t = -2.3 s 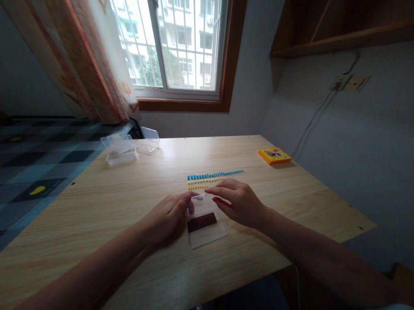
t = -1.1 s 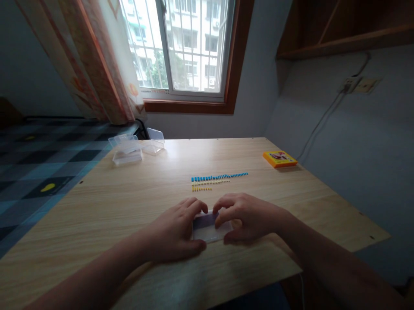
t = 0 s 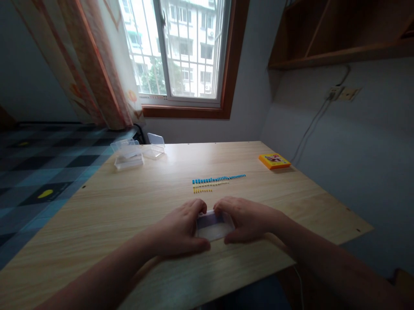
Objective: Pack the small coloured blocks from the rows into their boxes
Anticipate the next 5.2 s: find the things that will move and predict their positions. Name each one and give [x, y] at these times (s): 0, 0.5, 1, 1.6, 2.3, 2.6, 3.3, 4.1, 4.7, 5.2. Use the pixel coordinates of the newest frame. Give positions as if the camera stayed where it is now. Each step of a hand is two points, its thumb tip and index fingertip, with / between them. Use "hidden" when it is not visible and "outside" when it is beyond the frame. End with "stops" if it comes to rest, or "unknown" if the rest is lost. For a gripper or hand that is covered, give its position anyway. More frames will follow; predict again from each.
clear plastic box with dark red blocks: [213, 226] [218, 228] [224, 232] [225, 233] [228, 238] [230, 242] [229, 236] [249, 208] [287, 154] [281, 154]
left hand: [205, 246]/[204, 221] [211, 249]/[206, 226] [223, 259]/[212, 233] [221, 261]/[212, 236] [221, 271]/[217, 240] [219, 273]/[216, 243] [218, 260]/[214, 237] [208, 236]/[204, 222] [203, 222]/[200, 216] [200, 220]/[196, 215]
right hand: [229, 243]/[218, 219] [232, 247]/[221, 214] [243, 250]/[222, 214] [241, 251]/[221, 217] [253, 257]/[224, 209] [251, 264]/[222, 210] [247, 254]/[222, 207] [263, 222]/[248, 191] [288, 152]/[292, 149] unknown

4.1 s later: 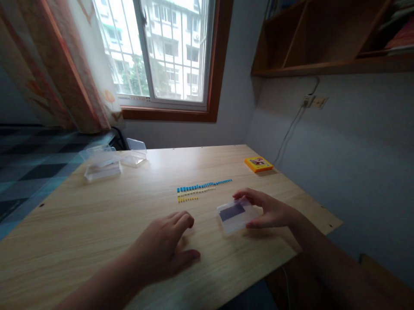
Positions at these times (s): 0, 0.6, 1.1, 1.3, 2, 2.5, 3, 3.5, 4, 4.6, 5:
clear plastic box with dark red blocks: [235, 216] [270, 159] [265, 158] [263, 158] [264, 159] stops
left hand: [194, 251]/[189, 236] [188, 236]/[186, 229] [185, 234]/[181, 228] [186, 233]/[181, 227] [186, 230]/[181, 226] [183, 214]/[175, 217] [153, 188]/[144, 195] [148, 187]/[143, 193] [148, 186]/[145, 197] [144, 184]/[142, 192] [138, 179]/[135, 185]
right hand: [249, 230]/[235, 199] [271, 157]/[274, 154] unknown

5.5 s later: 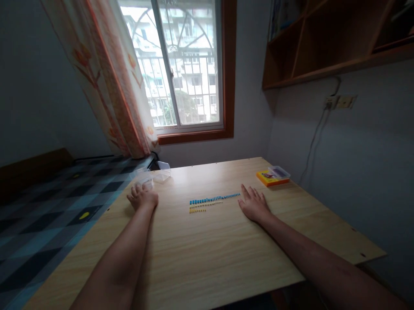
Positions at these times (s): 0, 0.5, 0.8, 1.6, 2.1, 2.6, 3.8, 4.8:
clear hinged plastic box: [142, 183] [142, 184] [142, 184] [203, 213] [211, 246] stops
small blue block: [191, 202] [191, 202] [191, 202] [191, 202] [191, 202] [191, 202] [184, 204] [182, 231]
left hand: [152, 191]/[146, 185] [148, 192]/[144, 188] [149, 192]/[149, 189] [200, 221]/[209, 220] [207, 270]/[221, 271] [199, 246]/[195, 252] [182, 205]/[184, 203] [183, 232]/[182, 232]

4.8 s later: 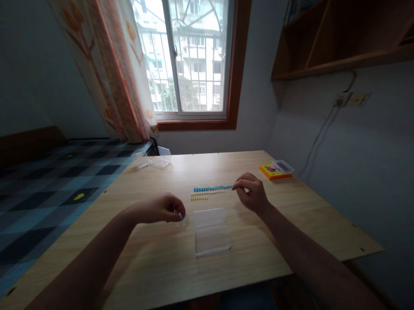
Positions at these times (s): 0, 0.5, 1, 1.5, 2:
small blue block: [182, 217] [208, 233] [206, 233] [207, 234] [208, 236]
left hand: [183, 218]/[182, 219] [202, 235]/[208, 236] [201, 237]/[205, 237] [210, 243]/[201, 249] [202, 212]/[199, 213]
right hand: [239, 186]/[234, 193] [242, 186]/[235, 195] [238, 196]/[231, 204] [237, 207]/[231, 217] [221, 241]/[216, 246]

